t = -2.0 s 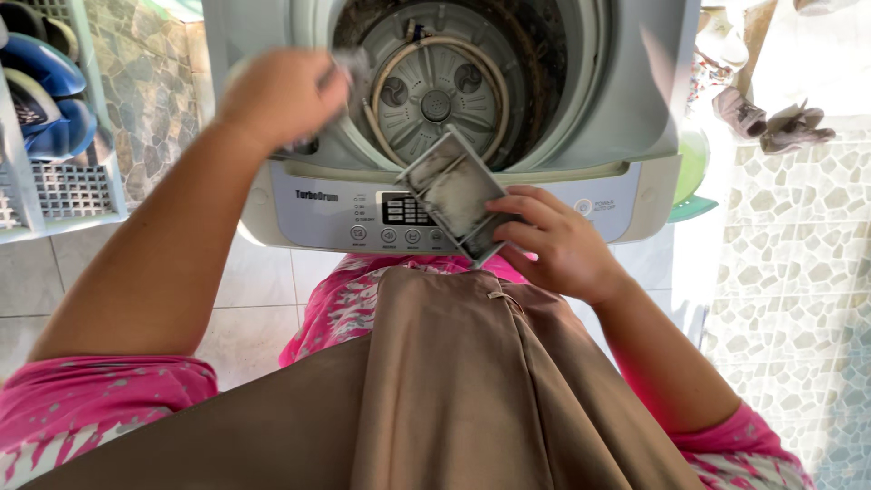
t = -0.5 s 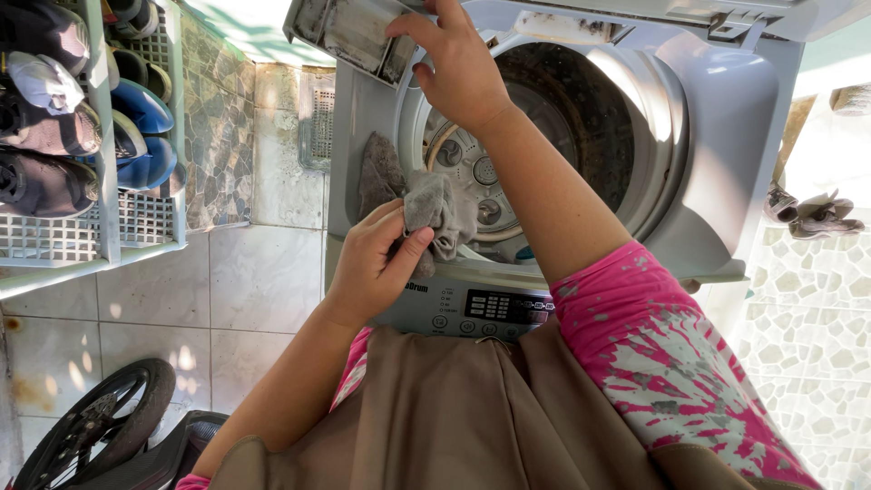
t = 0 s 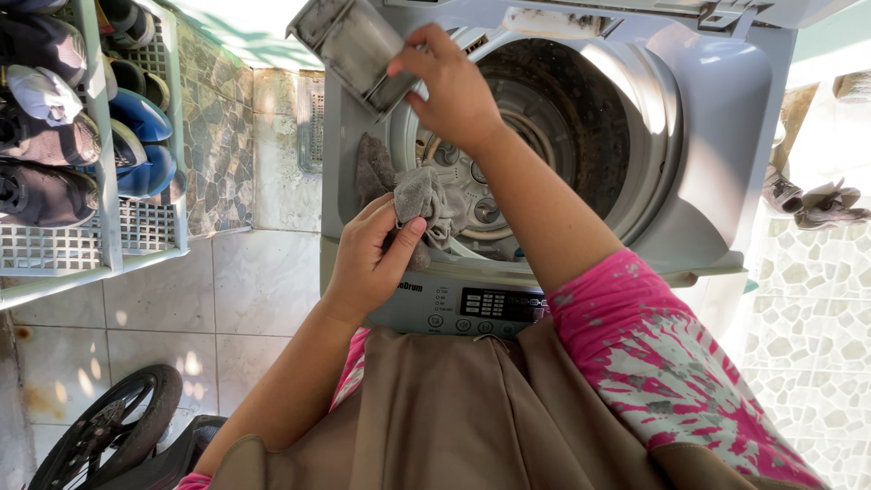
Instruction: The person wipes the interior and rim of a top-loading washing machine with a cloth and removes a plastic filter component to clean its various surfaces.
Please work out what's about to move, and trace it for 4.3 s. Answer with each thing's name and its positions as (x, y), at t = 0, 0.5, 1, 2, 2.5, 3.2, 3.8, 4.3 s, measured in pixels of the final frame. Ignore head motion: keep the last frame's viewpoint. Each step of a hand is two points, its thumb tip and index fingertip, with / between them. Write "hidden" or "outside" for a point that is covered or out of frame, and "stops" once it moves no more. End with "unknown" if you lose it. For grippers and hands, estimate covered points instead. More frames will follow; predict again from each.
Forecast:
grey plastic detergent drawer: (357, 49) (469, 132) (473, 116) (501, 184) (496, 182) (496, 171) (497, 178) (492, 183)
grey cleaning cloth: (425, 201) (438, 231) (506, 214) (574, 63) (527, 26) (560, 56) (543, 28) (550, 76)
left hand: (420, 219)/(423, 204) (445, 181)/(460, 174) (468, 160)/(499, 155) (478, 191)/(471, 162) (473, 192)/(468, 161) (479, 196)/(463, 164) (479, 203)/(462, 170) (477, 205)/(457, 176)
right hand: (409, 97)/(394, 72) (465, 208)/(484, 198) (505, 211)/(506, 165) (505, 47)/(527, 10) (537, 48)/(530, 25) (539, 81)/(563, 54) (539, 34)/outside (529, 120)/(523, 92)

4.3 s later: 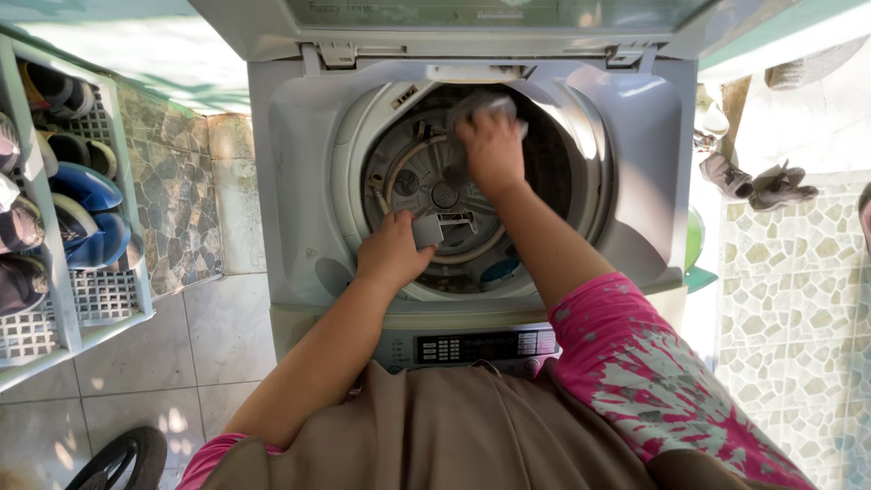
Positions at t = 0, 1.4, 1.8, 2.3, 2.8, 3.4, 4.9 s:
grey plastic detergent drawer: (444, 226) (449, 255) (454, 256) (450, 262) (449, 256) (450, 259) (465, 227)
grey cleaning cloth: (487, 112) (472, 108) (416, 84) (356, 190) (356, 207) (479, 233) (606, 253)
left hand: (431, 251)/(409, 223) (437, 271)/(419, 244) (437, 273)/(425, 239) (438, 281)/(429, 244) (436, 278)/(433, 239) (428, 279)/(423, 248) (436, 243)/(420, 224)
right hand: (474, 156)/(464, 129) (469, 145)/(456, 127) (423, 110)/(439, 66) (385, 180)/(358, 149) (386, 220)/(366, 194) (478, 209)/(471, 208) (667, 239)/(656, 228)

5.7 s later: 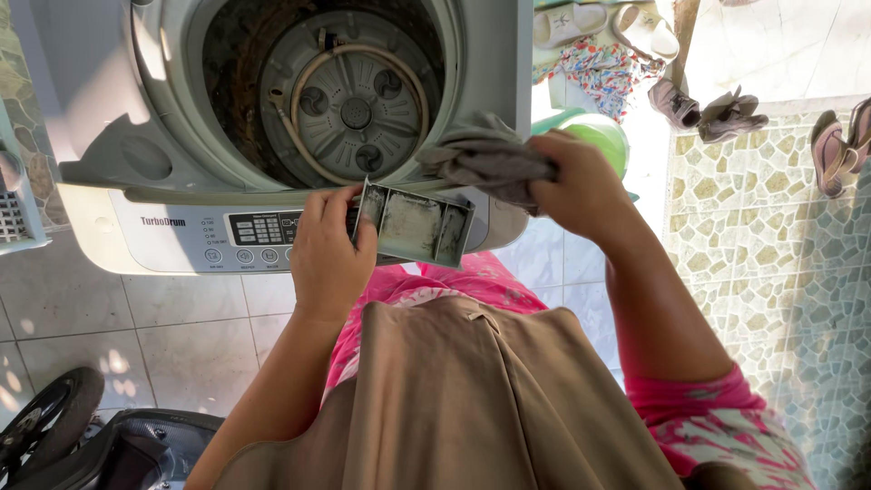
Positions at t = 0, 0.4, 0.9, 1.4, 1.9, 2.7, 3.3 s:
grey plastic detergent drawer: (412, 226) (424, 243) (431, 209) stops
grey cleaning cloth: (483, 161) (586, 184) (662, 294) (550, 341) (604, 311) (625, 257) (649, 201)
left hand: (365, 216)/(358, 190) (385, 225)/(356, 193) (443, 347)/(445, 332) (545, 357)/(539, 320) (594, 348)/(608, 319) (574, 284)/(586, 252) (612, 229)/(608, 211)
right hand: (539, 178)/(532, 157) (641, 205)/(628, 191) (689, 327)/(688, 328) (584, 361)/(565, 335) (638, 340)/(634, 317) (671, 283)/(670, 269) (714, 211)/(714, 188)

